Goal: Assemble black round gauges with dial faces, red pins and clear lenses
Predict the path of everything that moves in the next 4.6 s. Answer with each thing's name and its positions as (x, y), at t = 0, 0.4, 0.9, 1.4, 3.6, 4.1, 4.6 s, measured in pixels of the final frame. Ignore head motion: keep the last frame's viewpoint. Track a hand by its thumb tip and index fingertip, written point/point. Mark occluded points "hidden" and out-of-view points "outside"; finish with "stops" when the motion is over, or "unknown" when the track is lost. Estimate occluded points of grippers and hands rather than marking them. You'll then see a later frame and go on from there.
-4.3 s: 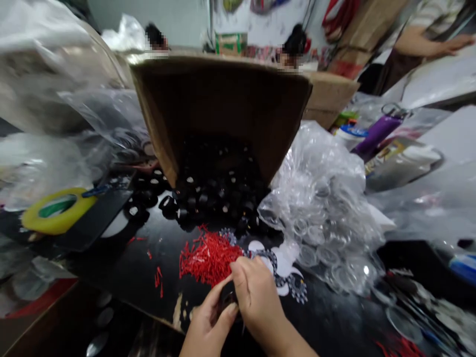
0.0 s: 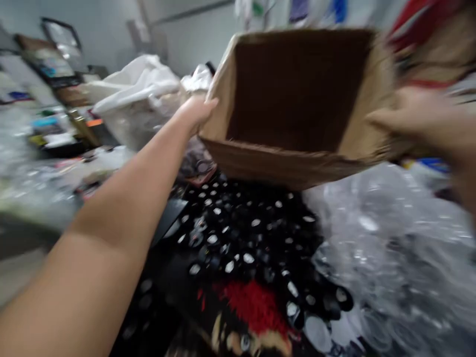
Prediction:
black round gauge housing: hidden hidden hidden (153, 333) hidden outside (287, 354)

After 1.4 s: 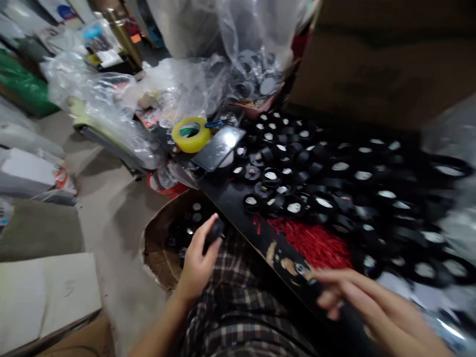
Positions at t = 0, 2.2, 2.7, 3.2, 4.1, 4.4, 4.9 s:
black round gauge housing: (214, 233) hidden (373, 295) (366, 289) (360, 321) (341, 294) (346, 284)
black printed dial face: hidden hidden (402, 307) (403, 313) (369, 334) (344, 297) (347, 284)
red pointer pin: hidden hidden hidden hidden hidden (387, 300) (369, 301)

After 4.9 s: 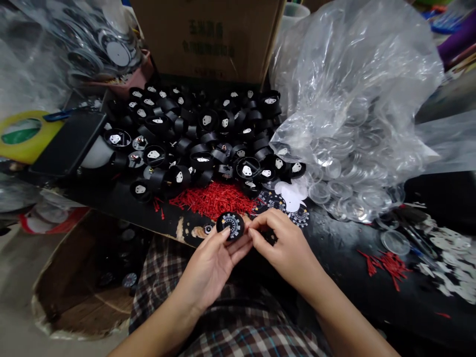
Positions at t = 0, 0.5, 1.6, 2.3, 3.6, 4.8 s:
black round gauge housing: (231, 226) (236, 221) (241, 226) (252, 227) (260, 228) (144, 264)
black printed dial face: (231, 226) (237, 220) hidden (255, 228) (261, 230) hidden
red pointer pin: (248, 230) (242, 234) hidden (256, 226) (262, 230) hidden
clear round lens: hidden hidden hidden (324, 191) (261, 229) (147, 264)
left hand: (231, 226)/(239, 219) (234, 225)/(232, 207) (245, 234)/(243, 210) (247, 225)/(249, 210) (247, 221)/(261, 216) (157, 259)/(160, 242)
right hand: (255, 229)/(253, 232) (254, 233)/(252, 242) (254, 232)/(249, 233) (324, 195)/(320, 179) (270, 220)/(261, 215) (241, 225)/(233, 225)

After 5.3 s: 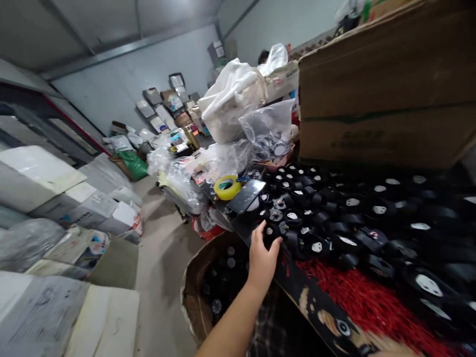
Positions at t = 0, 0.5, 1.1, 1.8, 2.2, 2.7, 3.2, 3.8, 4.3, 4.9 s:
black round gauge housing: (271, 234) (383, 353) (390, 343) (381, 321) outside outside outside (410, 350) (410, 356) outside
black printed dial face: hidden hidden outside outside outside outside outside (418, 351) hidden hidden
left hand: (276, 239)/(265, 221) outside/(390, 337) (380, 323)/(392, 327) (375, 313)/(395, 316) outside/(429, 347) outside outside/(421, 351) (414, 352)/(409, 326) outside outside/(418, 337)

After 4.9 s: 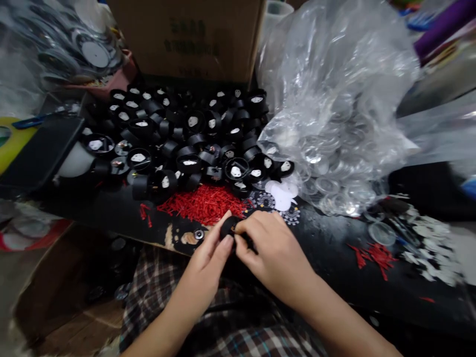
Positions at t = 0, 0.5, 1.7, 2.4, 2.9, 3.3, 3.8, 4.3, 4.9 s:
black round gauge housing: (230, 231) (236, 229) (239, 232) (244, 245) (228, 248) hidden hidden hidden hidden
black printed dial face: hidden (239, 228) (240, 233) (245, 248) (229, 250) hidden hidden hidden hidden
red pointer pin: (235, 234) (239, 229) (240, 233) (245, 246) hidden hidden hidden hidden hidden
clear round lens: hidden (323, 187) (239, 231) (245, 248) (229, 250) hidden hidden hidden hidden
black round gauge housing: (236, 171) (236, 171) (236, 171) (236, 171) (236, 171) (233, 171) (225, 216) (223, 235) (206, 222)
black printed dial face: hidden hidden hidden hidden hidden hidden hidden (268, 203) (242, 223)
left hand: (228, 236)/(228, 216) (231, 229)/(234, 213) (233, 227)/(243, 218) (253, 254)/(251, 223) (224, 255)/(224, 233) (143, 263)/(138, 242) (218, 224)/(215, 209) (212, 227)/(224, 224) (193, 218)/(209, 204)
right hand: (240, 234)/(235, 237) (312, 192)/(308, 185) (251, 228)/(239, 209) (247, 218)/(248, 238) (239, 210)/(239, 229) (234, 179)/(235, 155) (240, 236)/(234, 215) (268, 203)/(271, 199) (248, 222)/(242, 210)

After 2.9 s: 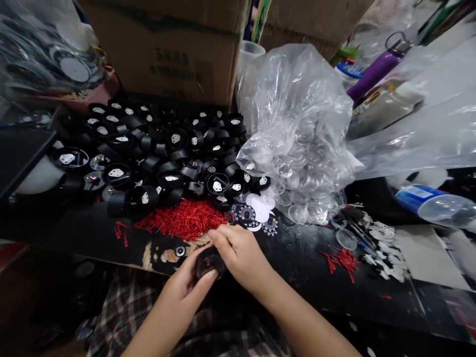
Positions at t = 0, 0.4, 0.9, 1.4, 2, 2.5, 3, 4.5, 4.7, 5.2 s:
black round gauge housing: (217, 184) (216, 186) (207, 231) (206, 250) (188, 238) (212, 245) (216, 257) (228, 246) (233, 251) (235, 259)
black printed dial face: hidden hidden hidden (250, 216) (224, 237) (217, 248) (220, 261) (231, 247) (236, 252) (238, 260)
red pointer pin: hidden hidden hidden hidden hidden hidden hidden hidden (319, 234) (299, 234)
left hand: (206, 271)/(207, 248) (115, 288)/(112, 264) (200, 239)/(198, 224) (194, 243)/(206, 239) (175, 234)/(191, 219) (207, 251)/(211, 230) (221, 263)/(223, 243) (237, 246)/(234, 232) (239, 250)/(236, 239) (242, 257)/(240, 245)
right hand: (220, 225)/(221, 243) (217, 194)/(218, 171) (221, 250)/(216, 229) (250, 216)/(253, 212) (230, 236)/(224, 224) (219, 236)/(223, 241) (225, 253)/(231, 249) (316, 237)/(312, 243) (326, 239)/(318, 240) (303, 236)/(305, 243)

